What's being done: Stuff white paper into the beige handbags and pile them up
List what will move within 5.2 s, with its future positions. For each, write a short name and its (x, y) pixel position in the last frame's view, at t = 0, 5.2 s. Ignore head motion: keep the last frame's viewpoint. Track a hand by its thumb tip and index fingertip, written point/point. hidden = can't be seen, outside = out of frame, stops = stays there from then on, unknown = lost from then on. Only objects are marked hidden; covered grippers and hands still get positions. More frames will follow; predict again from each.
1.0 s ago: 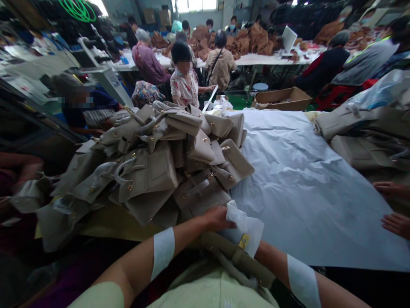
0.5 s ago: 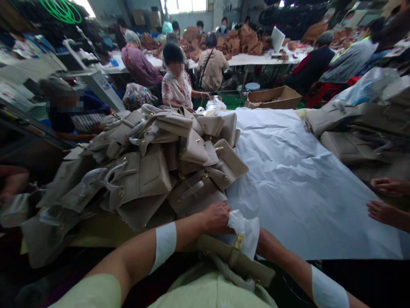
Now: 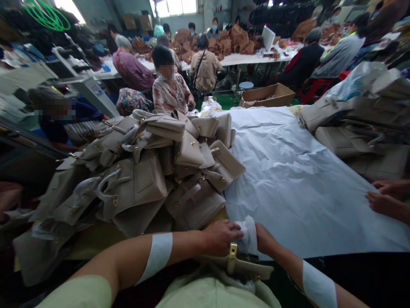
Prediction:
beige handbag with gold clasp: (232, 259) (228, 248)
left hand: (236, 253)/(242, 236) (217, 254)/(220, 235)

